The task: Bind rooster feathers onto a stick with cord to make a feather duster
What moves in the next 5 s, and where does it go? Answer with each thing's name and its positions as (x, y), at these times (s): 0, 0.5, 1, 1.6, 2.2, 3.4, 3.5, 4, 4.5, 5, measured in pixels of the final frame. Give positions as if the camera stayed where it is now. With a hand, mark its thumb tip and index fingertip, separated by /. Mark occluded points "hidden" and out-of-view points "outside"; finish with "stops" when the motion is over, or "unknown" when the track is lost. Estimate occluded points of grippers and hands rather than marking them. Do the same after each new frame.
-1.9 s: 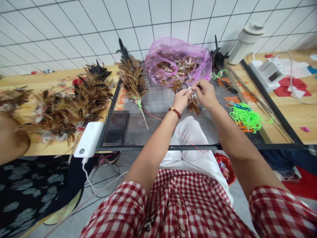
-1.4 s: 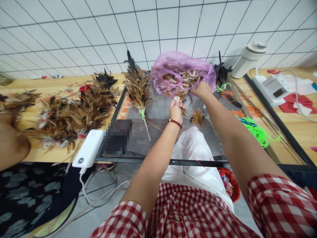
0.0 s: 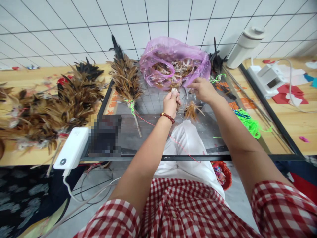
small bunch of brown feathers with white quills: (176, 97) (174, 96) (176, 96) (174, 98) (174, 97) (172, 98) (172, 98) (177, 96) (186, 101) (189, 101)
left hand: (177, 86)/(177, 95) (174, 87)/(176, 92) (176, 88)/(178, 91) (171, 89)/(174, 93) (171, 90)/(174, 90) (169, 91)/(172, 95) (169, 90)/(172, 95) (177, 87)/(178, 93) (187, 93)/(185, 97) (190, 90)/(189, 96)
right hand: (192, 90)/(188, 90) (176, 91)/(185, 94) (174, 94)/(179, 98) (186, 91)/(186, 91) (174, 95)/(177, 97) (203, 86)/(202, 85) (204, 88)/(203, 88) (201, 92)/(196, 94) (191, 96)/(185, 88) (188, 94)/(187, 91)

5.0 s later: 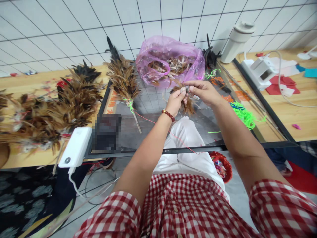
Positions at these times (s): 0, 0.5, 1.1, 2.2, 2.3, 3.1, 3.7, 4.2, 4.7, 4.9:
small bunch of brown feathers with white quills: (185, 97) (185, 96) (176, 95) (176, 95) (177, 95) (185, 96) (151, 90) (147, 92) (168, 90) (169, 91)
left hand: (185, 86)/(185, 92) (187, 86)/(185, 93) (174, 85)/(175, 89) (175, 84)/(177, 89) (176, 84)/(178, 89) (188, 87)/(186, 94) (150, 86)/(155, 88) (147, 89)/(150, 90) (166, 82)/(167, 86) (168, 86)/(169, 89)
right hand: (184, 89)/(183, 87) (184, 84)/(189, 90) (190, 90)/(190, 91) (190, 78)/(192, 84) (184, 86)/(187, 91) (182, 87)/(188, 89) (189, 95)/(183, 95) (168, 98)/(166, 99) (166, 88)/(169, 90) (169, 89)/(168, 93)

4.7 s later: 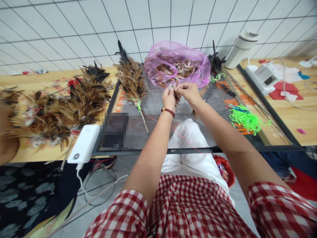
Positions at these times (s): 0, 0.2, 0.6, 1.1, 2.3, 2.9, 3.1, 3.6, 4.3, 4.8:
small bunch of brown feathers with white quills: (175, 92) (176, 92) (169, 93) (169, 93) (181, 91) (187, 102) (187, 101) (176, 92) (187, 96) (186, 95)
short piece of green cord: (225, 133) (225, 133) (225, 133) (225, 133) (225, 133) (225, 133) (225, 133) (225, 133) (199, 95) (195, 96)
left hand: (173, 84)/(175, 88) (175, 88)/(176, 91) (166, 90)/(169, 91) (167, 90)/(170, 91) (180, 87)/(180, 89) (193, 89)/(189, 96) (196, 89)/(192, 94) (174, 79)/(177, 82) (189, 89)/(189, 93) (183, 95)/(185, 99)
right hand: (173, 90)/(176, 92) (176, 91)/(175, 94) (182, 81)/(180, 81) (180, 83)/(181, 85) (187, 89)/(186, 91) (186, 89)/(187, 93) (183, 86)/(189, 91) (231, 108)/(232, 107) (200, 92)/(197, 91) (196, 98)/(192, 98)

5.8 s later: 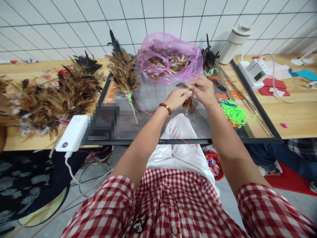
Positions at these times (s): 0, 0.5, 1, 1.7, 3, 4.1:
small bunch of brown feathers with white quills: (188, 95) (182, 88) (180, 91) (187, 93) (185, 90) (182, 95)
short piece of green cord: (189, 89) (181, 84) (182, 84) (188, 89) (184, 86) (179, 88)
left hand: (193, 92)/(187, 100) (179, 76)/(179, 85) (181, 78)/(179, 86) (185, 91)/(182, 95) (182, 86)/(182, 88) (175, 83)/(176, 87)
right hand: (186, 84)/(187, 88) (180, 85)/(182, 88) (184, 83)/(184, 86) (183, 84)/(187, 87) (181, 88)/(186, 89) (180, 90)/(187, 91)

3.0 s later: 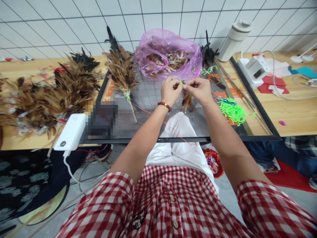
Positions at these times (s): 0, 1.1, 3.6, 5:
small bunch of brown feathers with white quills: (184, 89) (181, 93) (179, 90) (168, 85)
loose tuft of brown feathers: (188, 102) (188, 102) (188, 102) (180, 72)
short piece of green cord: (182, 83) (177, 86) hidden (161, 91)
left hand: (181, 84)/(181, 86) (174, 81)/(175, 85) (177, 88)/(180, 89) (180, 84)/(181, 85)
right hand: (180, 86)/(185, 87) (179, 88)/(186, 89) (210, 87)/(207, 88) (182, 104)/(185, 102)

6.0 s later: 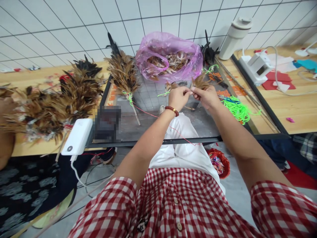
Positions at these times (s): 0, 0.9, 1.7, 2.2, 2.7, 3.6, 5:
loose tuft of brown feathers: (200, 85) (190, 83) (195, 83) (178, 80) (181, 82) (168, 73) (184, 83)
left hand: (191, 93)/(191, 93) (189, 92)/(187, 94) (194, 92)/(192, 92) (179, 89)/(177, 92) (180, 92)/(180, 91) (175, 81)/(171, 86) (184, 94)/(181, 94)
right hand: (189, 89)/(194, 90) (186, 90)/(193, 92) (191, 87)/(195, 90) (185, 101)/(189, 99) (176, 88)/(182, 90) (186, 95)/(186, 94) (180, 90)/(187, 93)

